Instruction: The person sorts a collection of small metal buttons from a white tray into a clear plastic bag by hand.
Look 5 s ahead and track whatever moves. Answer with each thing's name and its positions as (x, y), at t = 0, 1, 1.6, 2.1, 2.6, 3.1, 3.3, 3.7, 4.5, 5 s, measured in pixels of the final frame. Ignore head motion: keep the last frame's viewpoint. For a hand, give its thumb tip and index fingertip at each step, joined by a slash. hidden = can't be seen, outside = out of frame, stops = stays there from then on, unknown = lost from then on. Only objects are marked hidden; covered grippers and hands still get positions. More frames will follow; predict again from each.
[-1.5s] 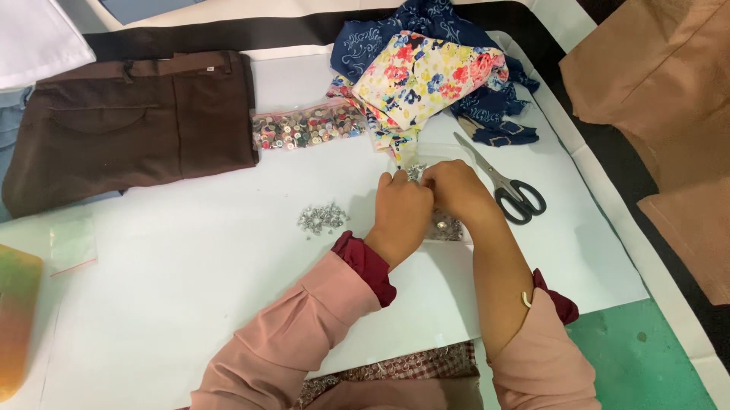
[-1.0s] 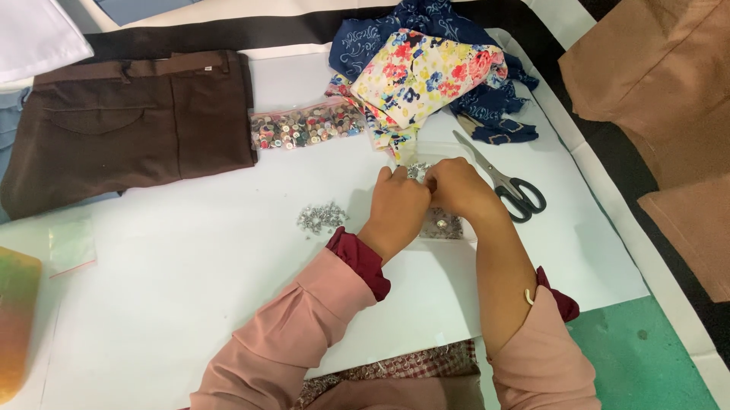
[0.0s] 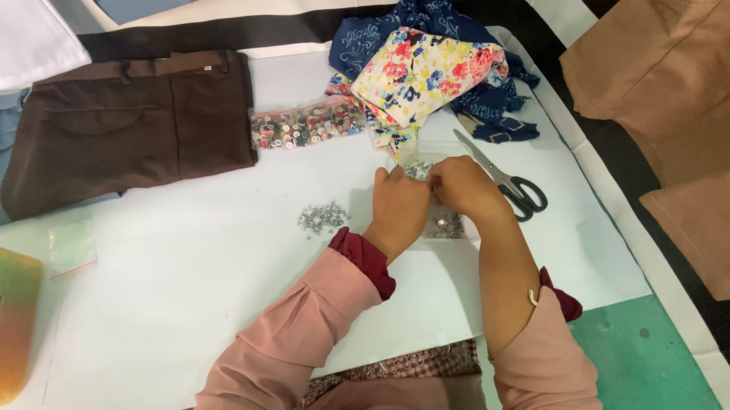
left hand: (413, 198)/(416, 208) (412, 198)/(413, 204) (413, 194)/(415, 195) (312, 202)/(316, 198) (312, 221)/(316, 215) (304, 214)/(313, 203) (301, 215)/(309, 202) (292, 216)/(298, 201) (291, 226)/(296, 210) (164, 256)/(164, 238)
right hand: (438, 197)/(431, 194) (434, 198)/(428, 196) (427, 183)/(427, 175) (341, 212)/(338, 201) (343, 207)/(336, 212) (387, 196)/(378, 198) (380, 205)/(377, 210) (385, 196)/(383, 200) (361, 214)/(366, 216) (278, 238)/(285, 239)

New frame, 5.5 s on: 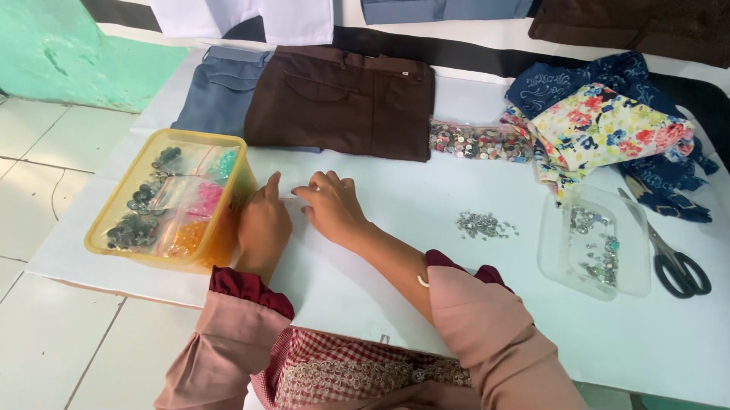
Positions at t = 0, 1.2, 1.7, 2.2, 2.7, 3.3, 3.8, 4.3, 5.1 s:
small clear plastic zip bag: (290, 189) (435, 191) (459, 189) (460, 200) (456, 197) (455, 200) (457, 201) (458, 204) (451, 198)
left hand: (273, 205)/(275, 176) (436, 190)/(438, 186) (468, 188)/(462, 185) (479, 207)/(469, 181) (476, 200)/(473, 180) (479, 205)/(469, 176) (482, 209)/(474, 175) (484, 215)/(478, 176) (472, 200)/(469, 169)
right hand: (310, 210)/(302, 198) (463, 179)/(459, 171) (480, 185)/(478, 182) (475, 195)/(466, 188) (480, 187)/(478, 178) (519, 230)/(512, 222) (519, 230)/(514, 230) (493, 200)/(489, 195) (466, 213)/(470, 215)

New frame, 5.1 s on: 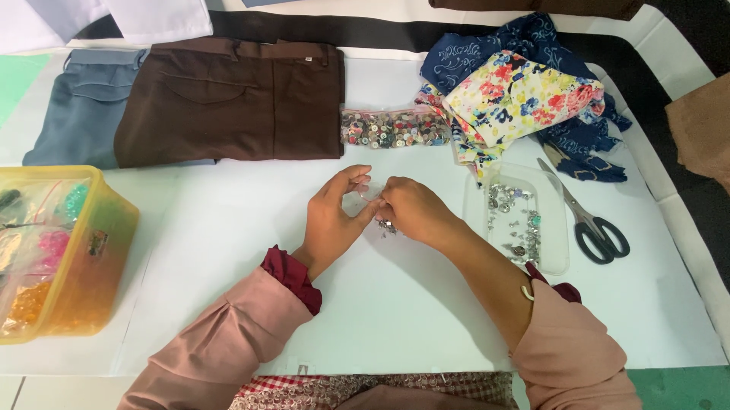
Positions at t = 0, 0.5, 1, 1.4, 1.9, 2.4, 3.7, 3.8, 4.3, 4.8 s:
right hand: (383, 210)/(388, 211) (387, 213)/(391, 216) (388, 208)/(390, 210) (392, 196)/(389, 189) (379, 193)/(371, 186) (389, 210)/(387, 208) (386, 191)/(378, 183) (385, 193)/(378, 184) stops

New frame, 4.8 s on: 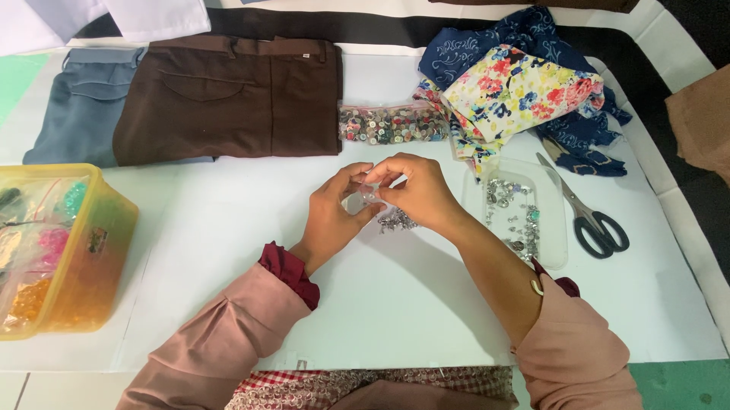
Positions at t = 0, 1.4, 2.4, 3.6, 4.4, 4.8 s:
left hand: (384, 206)/(370, 166) (372, 194)/(356, 160) (375, 194)/(359, 153) (381, 202)/(367, 169) (380, 205)/(365, 171) (376, 201)/(365, 171)
right hand: (379, 192)/(369, 180) (384, 218)/(381, 220) (380, 183)/(373, 183) (382, 191)/(374, 168) (405, 201)/(399, 205) (399, 205)/(393, 208)

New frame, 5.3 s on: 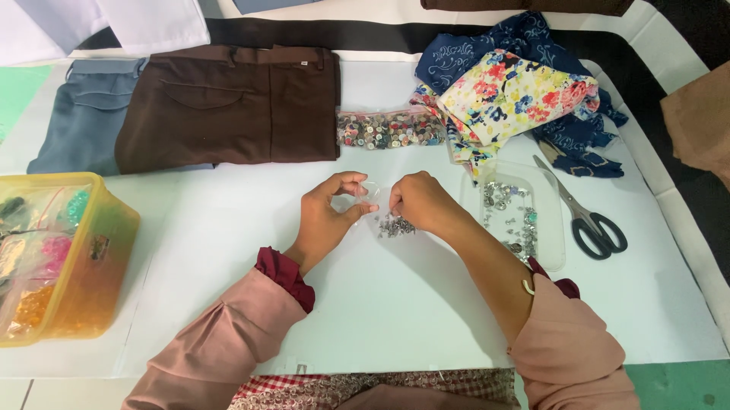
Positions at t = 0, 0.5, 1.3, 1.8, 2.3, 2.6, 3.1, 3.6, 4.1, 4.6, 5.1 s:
right hand: (401, 207)/(394, 215) (396, 199)/(393, 200) (394, 174)/(390, 175) (397, 210)/(393, 214) (398, 208)/(390, 214) (396, 209)/(388, 212) (397, 195)/(392, 191) (379, 186)/(373, 178) (379, 191)/(365, 187) (401, 203)/(396, 205) (400, 208)/(392, 212)

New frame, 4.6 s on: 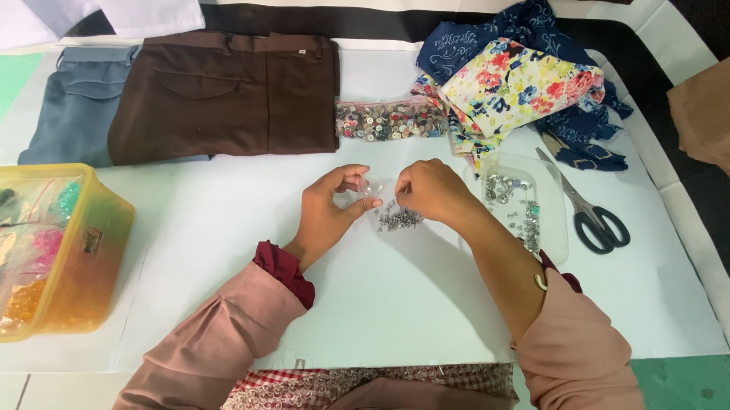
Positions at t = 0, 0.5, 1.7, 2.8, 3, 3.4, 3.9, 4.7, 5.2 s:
right hand: (402, 196)/(398, 199) (402, 202)/(393, 205) (377, 180)/(373, 172) (390, 205)/(385, 206) (392, 202)/(384, 203) (384, 177)/(379, 169) (398, 190)/(387, 191) (393, 211)/(390, 215) (390, 183)/(387, 177)

